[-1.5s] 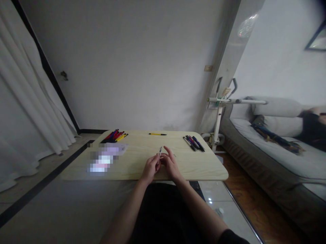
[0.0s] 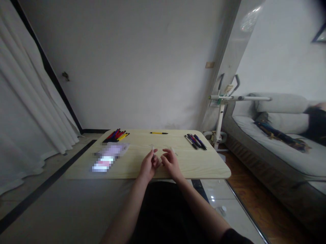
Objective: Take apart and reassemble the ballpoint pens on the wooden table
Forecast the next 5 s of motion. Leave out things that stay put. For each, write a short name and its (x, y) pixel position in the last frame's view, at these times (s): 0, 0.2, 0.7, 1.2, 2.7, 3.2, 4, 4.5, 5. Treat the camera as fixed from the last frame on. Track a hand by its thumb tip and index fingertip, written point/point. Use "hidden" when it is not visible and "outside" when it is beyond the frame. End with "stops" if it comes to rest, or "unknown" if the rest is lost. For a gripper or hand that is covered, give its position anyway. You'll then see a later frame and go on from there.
thin black pen refill: hidden hidden hidden hidden (163, 155) (173, 150) stops
right hand: (163, 157)/(163, 152) (162, 157)/(164, 154) (160, 161)/(163, 155) (160, 160)/(161, 158) (165, 156)/(164, 156) (174, 151)/(174, 151) (171, 152)/(169, 153) (171, 152)/(169, 153) (168, 155)/(167, 154)

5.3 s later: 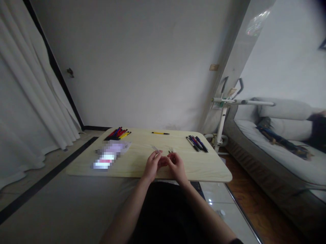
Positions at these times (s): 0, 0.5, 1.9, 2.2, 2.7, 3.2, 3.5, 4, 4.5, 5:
left hand: (162, 154)/(162, 152) (162, 155)/(164, 152) (163, 155)/(165, 154) (163, 154)/(164, 154) (163, 155)/(163, 155) (164, 155)/(163, 156) (163, 155)/(163, 156) (162, 155)/(162, 157) (164, 156)/(164, 159) (164, 156)/(165, 160)
right hand: (167, 159)/(167, 157) (166, 160)/(166, 159) (166, 160)/(166, 160) (166, 160)/(166, 159) (166, 161)/(166, 159) (166, 160)/(166, 159) (167, 161)/(166, 160) (170, 160)/(170, 159) (174, 151)/(174, 151) (171, 153)/(171, 154)

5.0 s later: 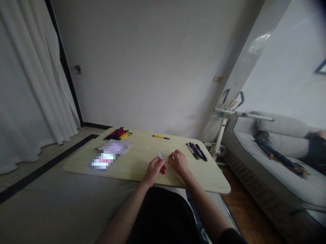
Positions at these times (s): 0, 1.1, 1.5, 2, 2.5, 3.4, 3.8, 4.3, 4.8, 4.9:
translucent white pen barrel: (160, 157) (161, 158) (162, 159) (159, 158) (156, 160) (155, 159) (161, 160) (168, 160) stops
left hand: (165, 160)/(165, 164) (166, 161)/(165, 165) (167, 162)/(165, 166) (164, 159)/(163, 159) (158, 159)/(158, 161) (158, 160)/(158, 163) (160, 165)/(161, 163) (163, 170)/(163, 161) stops
right hand: (171, 158)/(171, 159) (168, 168)/(169, 167) (166, 168)/(165, 170) (166, 170)/(166, 173) (165, 172)/(165, 176) (165, 164)/(167, 168) (166, 163)/(169, 167) (182, 165)/(183, 170) (182, 168)/(183, 173) (182, 168)/(183, 173)

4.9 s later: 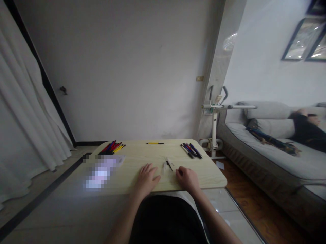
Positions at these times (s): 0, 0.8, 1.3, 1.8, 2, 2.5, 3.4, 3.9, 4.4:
translucent white pen barrel: (164, 166) (164, 165) (160, 166) (157, 167) (158, 170) stops
pale purple paper slip: (111, 161) (111, 161) (111, 161) (111, 161) (111, 161) (111, 161) (79, 136) (99, 144) (105, 151)
red ballpoint pen: hidden hidden hidden hidden hidden hidden (83, 141) (97, 148) hidden
left hand: (159, 176)/(158, 168) (165, 168)/(162, 169) (160, 169)/(158, 170) (157, 169)/(156, 168) (125, 160)/(127, 157) (92, 172)/(101, 166) (78, 147)/(78, 146) (90, 154)/(92, 151) unknown
right hand: (178, 170)/(180, 175) (177, 170)/(179, 174) (173, 166)/(175, 169) (172, 166)/(175, 170) stops

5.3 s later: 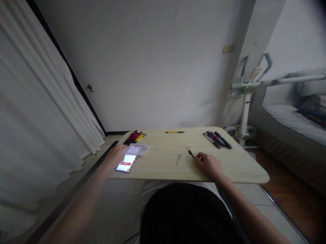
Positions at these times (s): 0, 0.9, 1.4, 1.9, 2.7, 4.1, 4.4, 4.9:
translucent white pen barrel: (180, 159) (180, 159) (180, 159) (180, 159) (177, 150) (173, 151) (168, 150) (169, 151)
left hand: (123, 153)/(131, 147) (127, 157)/(131, 157) (123, 151)/(128, 151) (173, 152)/(173, 153) (178, 154)/(178, 155) (176, 155)/(176, 155) (173, 153)/(172, 152) (174, 153)/(172, 153)

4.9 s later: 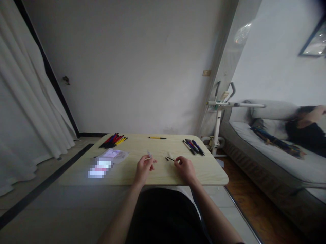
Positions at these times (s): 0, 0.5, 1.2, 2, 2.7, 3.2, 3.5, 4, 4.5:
translucent white pen barrel: (150, 156) (151, 156) (152, 157) (151, 157) (154, 159) (155, 163) (157, 165) (162, 162) (159, 158)
left hand: (154, 159)/(153, 158) (155, 159)/(153, 159) (155, 160)/(154, 160) (154, 160)/(150, 153) (157, 161)/(153, 154) (156, 160)/(154, 157) (154, 159)/(153, 159) (161, 164)/(160, 163) (158, 162)/(160, 163)
right hand: (177, 162)/(176, 162) (176, 163)/(176, 164) (172, 165)/(174, 165) (166, 167)/(165, 167) (164, 170)/(163, 171) (162, 171)/(162, 171) (163, 170)/(163, 170) (170, 159)/(169, 156) (173, 160)/(169, 156)

